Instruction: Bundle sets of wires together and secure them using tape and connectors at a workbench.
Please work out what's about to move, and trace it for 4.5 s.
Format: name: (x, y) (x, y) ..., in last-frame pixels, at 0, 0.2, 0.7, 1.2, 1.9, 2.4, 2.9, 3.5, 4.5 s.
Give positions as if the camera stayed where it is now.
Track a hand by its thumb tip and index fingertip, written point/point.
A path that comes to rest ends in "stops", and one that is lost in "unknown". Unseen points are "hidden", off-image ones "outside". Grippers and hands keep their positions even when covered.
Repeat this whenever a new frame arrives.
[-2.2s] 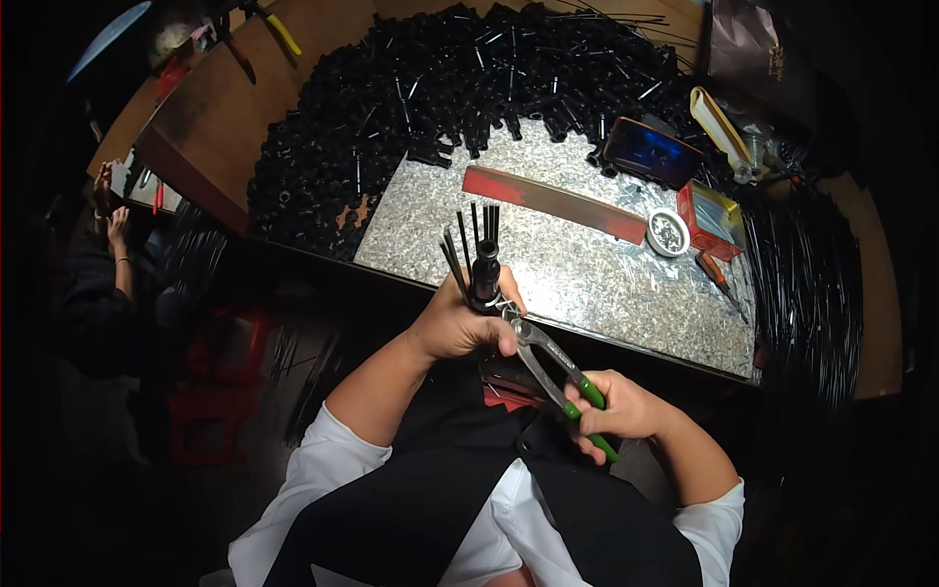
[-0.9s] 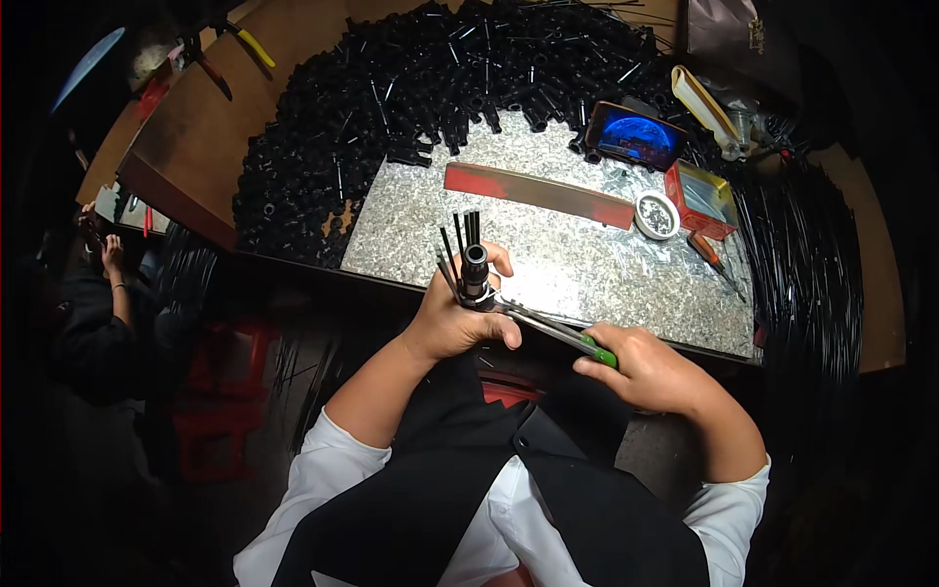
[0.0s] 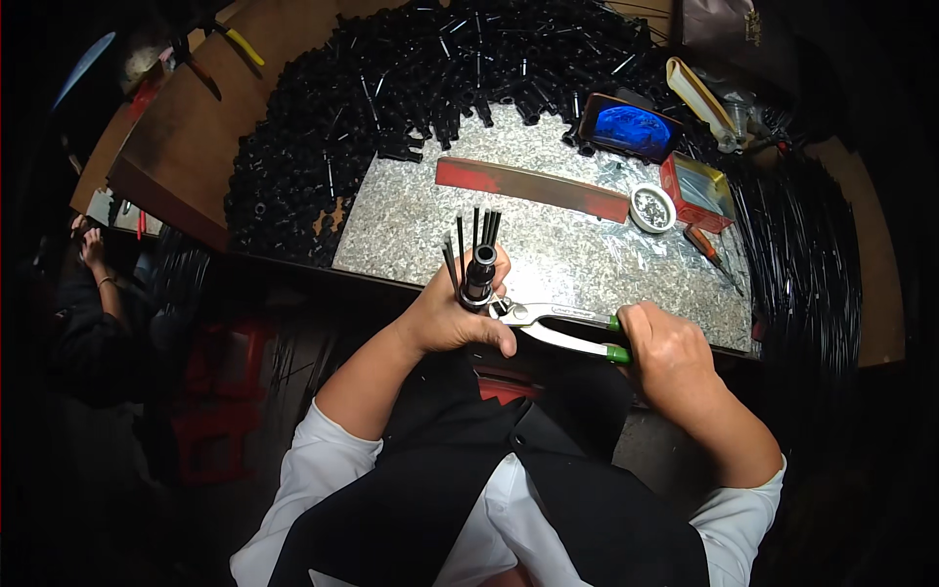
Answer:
green-handled pincers: (575, 330) (575, 329) (552, 324) (528, 265) (523, 262) (599, 284) (588, 299) (586, 327) (563, 336)
bundle of black metal ribs: (475, 273) (472, 273) (460, 249) (470, 258) (448, 260) (467, 261) (474, 262) (487, 278) (464, 272)
left hand: (517, 355)/(486, 286) (517, 358)/(486, 287) (469, 302)/(479, 270) (477, 312)/(496, 293) (493, 329)/(478, 295) (519, 333)/(481, 294) (527, 328)/(492, 296) (535, 342)/(495, 305) (510, 346)/(517, 291)
right hand: (615, 349)/(632, 329) (620, 340)/(633, 329) (586, 356)/(595, 339) (524, 309)/(534, 287) (527, 317)/(557, 282) (642, 285)/(667, 283) (624, 301)/(654, 291) (633, 357)/(639, 336) (602, 369)/(607, 346)

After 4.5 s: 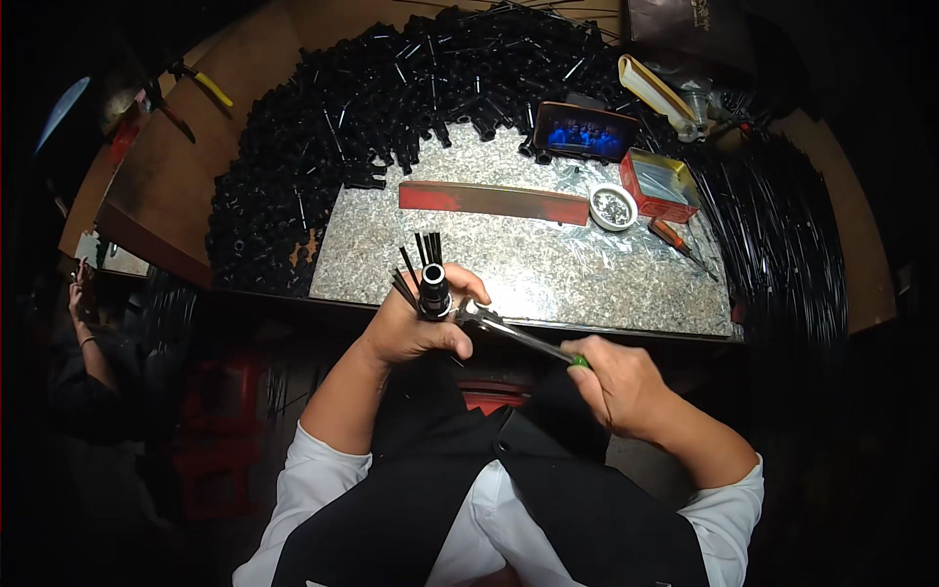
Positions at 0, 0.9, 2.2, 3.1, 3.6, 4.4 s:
green-handled pincers: (531, 340) (540, 356) (549, 337) (541, 329) (547, 323) (551, 311)
bundle of black metal ribs: (428, 288) (449, 274) (459, 274) (435, 272) (446, 281) (441, 280)
left hand: (478, 354)/(480, 301) (484, 352)/(493, 303) (495, 343)/(497, 305) (481, 343)/(484, 287) (497, 348)/(488, 292) (496, 330)/(487, 304)
right hand: (573, 369)/(576, 345) (560, 411)/(566, 379) (581, 384)/(575, 333) (573, 362)/(543, 322) (586, 349)/(557, 307) (560, 322)/(572, 303)

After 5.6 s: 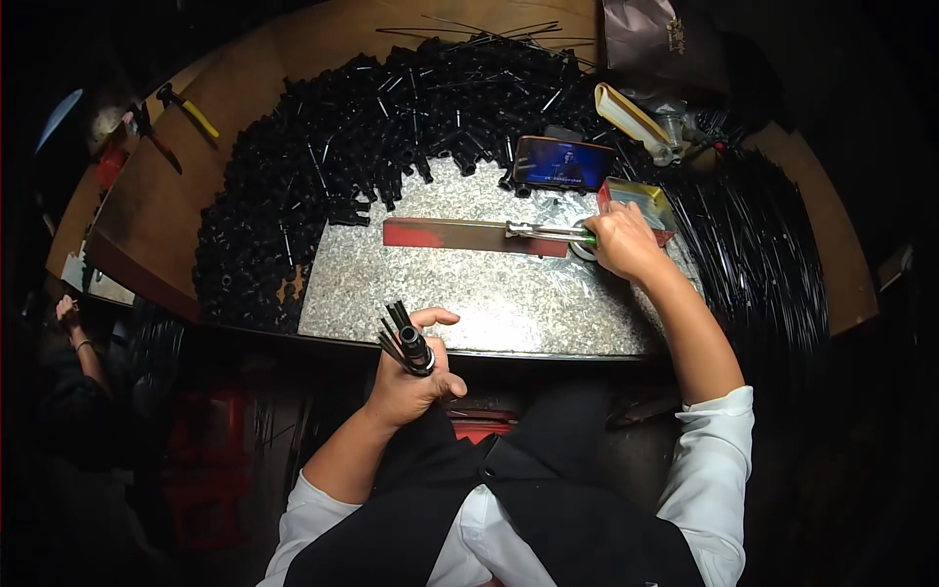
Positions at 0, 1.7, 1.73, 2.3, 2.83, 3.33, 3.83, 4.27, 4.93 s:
green-handled pincers: (560, 233) (467, 356) (467, 354) (468, 369) (475, 345) (458, 385) (445, 398) (424, 323) (475, 370)
left hand: (468, 390)/(450, 327) (465, 394)/(447, 311) (465, 393)/(448, 311) (467, 385)/(444, 307) (464, 388)/(441, 306) (467, 377)/(439, 308) (455, 387)/(432, 312) (424, 415)/(439, 342) (409, 404)/(439, 348)
right hand: (602, 237)/(596, 234) (455, 365)/(453, 348) (455, 364)/(453, 347) (452, 367)/(452, 351) (451, 363)/(449, 349) (448, 370)/(443, 355) (442, 374)/(433, 361) (421, 372)/(431, 358) (533, 379)/(480, 338)

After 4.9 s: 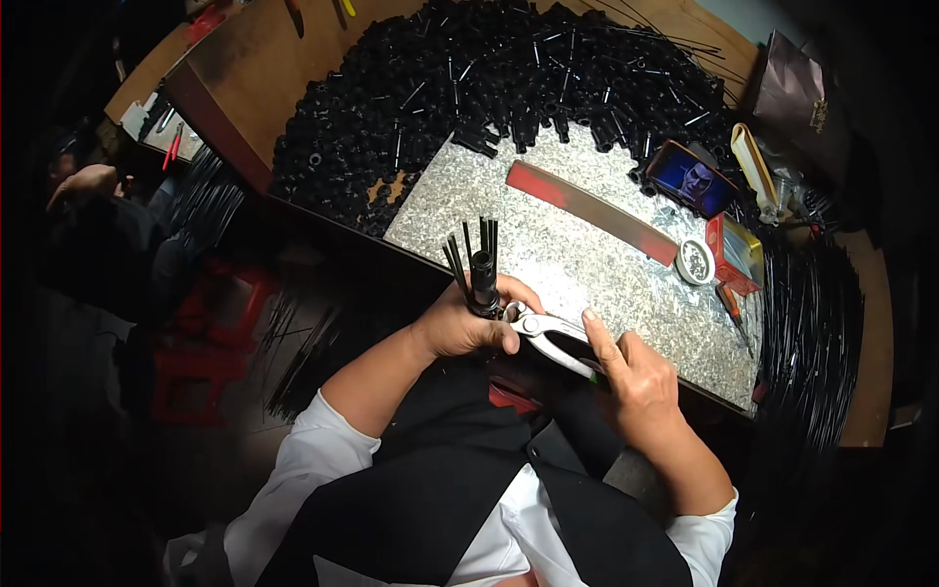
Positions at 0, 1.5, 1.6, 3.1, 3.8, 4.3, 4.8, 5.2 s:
green-handled pincers: (565, 342) (586, 342) (585, 342) (633, 298) (743, 347) stops
bundle of black metal ribs: hidden hidden hidden (430, 246) (639, 366) (562, 317) (611, 328) (608, 294)
left hand: (508, 355)/(539, 307) (548, 365)/(551, 304) (548, 365)/(551, 304) (490, 257)/(469, 281) (471, 263)/(545, 323) (595, 283)/(576, 197) (626, 297)/(620, 266) (615, 261)/(614, 257)
right hand: (610, 371)/(589, 313) (622, 365)/(607, 311) (621, 368)/(606, 311) (619, 332)/(643, 284) (686, 418)/(684, 363) (519, 387)/(537, 373) (595, 373)/(581, 329) (591, 314)/(610, 314)

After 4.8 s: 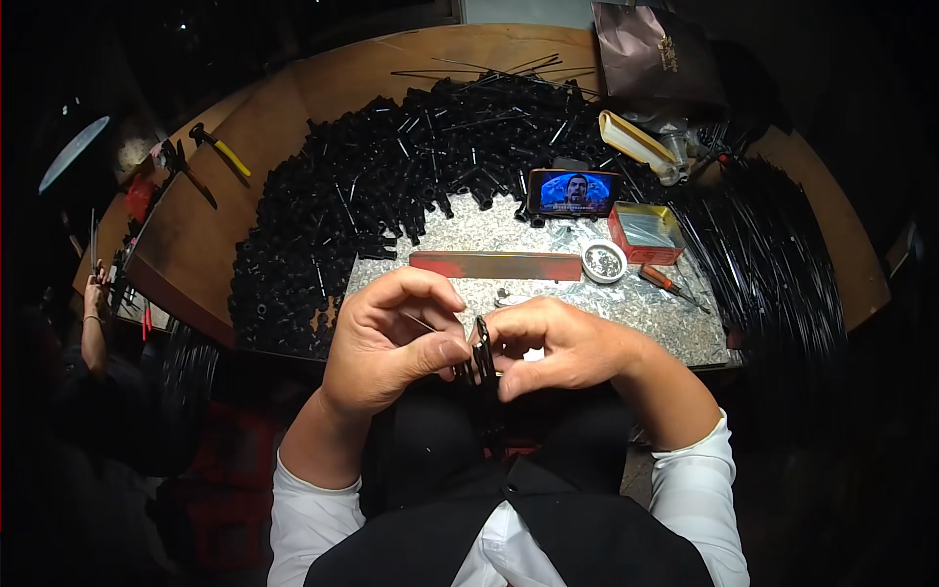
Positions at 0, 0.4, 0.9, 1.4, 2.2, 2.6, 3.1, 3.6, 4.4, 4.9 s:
bundle of black metal ribs: (481, 367) (474, 340) (502, 326) (518, 315) (516, 326) (499, 328) (491, 329) (491, 325) (492, 326) (484, 328)
round black plastic cap: hidden hidden hidden hidden (307, 297) (330, 258) (440, 244) (441, 251) (464, 262) (469, 269)
left hand: (460, 342)/(455, 320) (452, 317)/(453, 313) (419, 260)/(428, 243) (325, 338)/(318, 324) (318, 298)/(304, 285) (337, 257)/(336, 243) (425, 253)/(440, 224) (447, 270)/(448, 229) (458, 284)/(469, 245) (454, 278)/(467, 256)
right hand: (492, 406)/(476, 375) (478, 360)/(498, 353) (493, 323)/(491, 295) (515, 297)/(516, 278) (508, 307)/(524, 304) (487, 320)/(507, 314) (480, 309)/(482, 295) (483, 304)/(476, 281) (481, 308)/(494, 303) (477, 310)/(482, 308)

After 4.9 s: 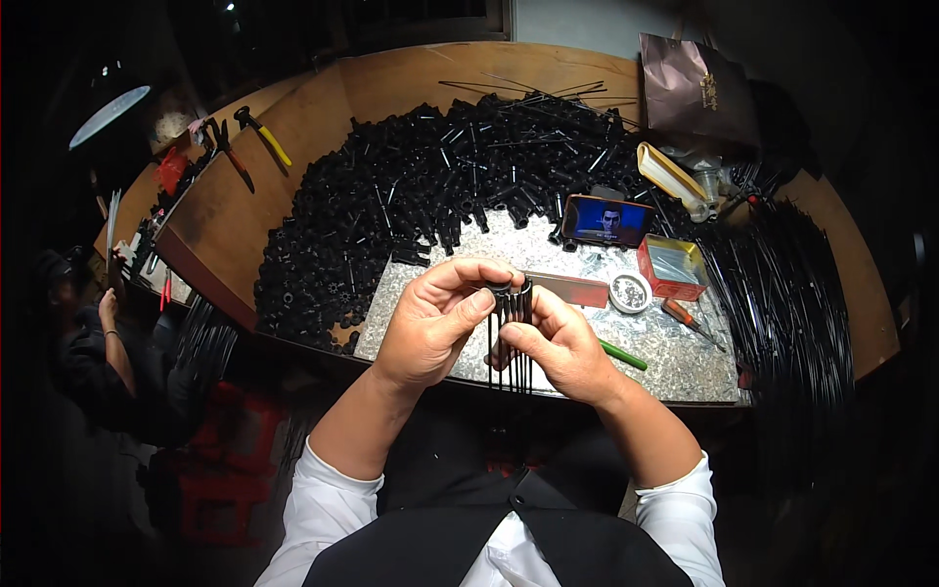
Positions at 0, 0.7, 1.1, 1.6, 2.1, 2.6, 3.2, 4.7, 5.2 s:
green-handled pincers: (619, 354) (619, 354) (619, 354) (619, 354) (619, 354) (619, 354) (586, 335) (540, 403) (528, 449)
bundle of black metal ribs: (511, 345) (506, 356) (508, 344) (469, 345) (468, 357) (481, 360) (524, 440) (466, 410) (468, 423)
round black plastic cap: (503, 288) (504, 309) (499, 290) (453, 301) (456, 327) (473, 355) (518, 431) (459, 407) (461, 419)
left hand: (488, 295)/(502, 276) (488, 320)/(515, 292) (479, 295)/(474, 244) (468, 319)/(456, 295) (467, 342)/(466, 315) (487, 352)/(469, 344) (537, 436)/(520, 424) (515, 426)/(484, 395) (503, 466)/(493, 422)
right hand: (504, 327)/(509, 326) (516, 342)/(485, 343) (501, 341)/(485, 334) (457, 351)/(481, 340) (469, 358)/(484, 361) (493, 383)/(509, 364) (605, 353)/(615, 343) (578, 404)/(596, 396) (566, 487)/(560, 445)

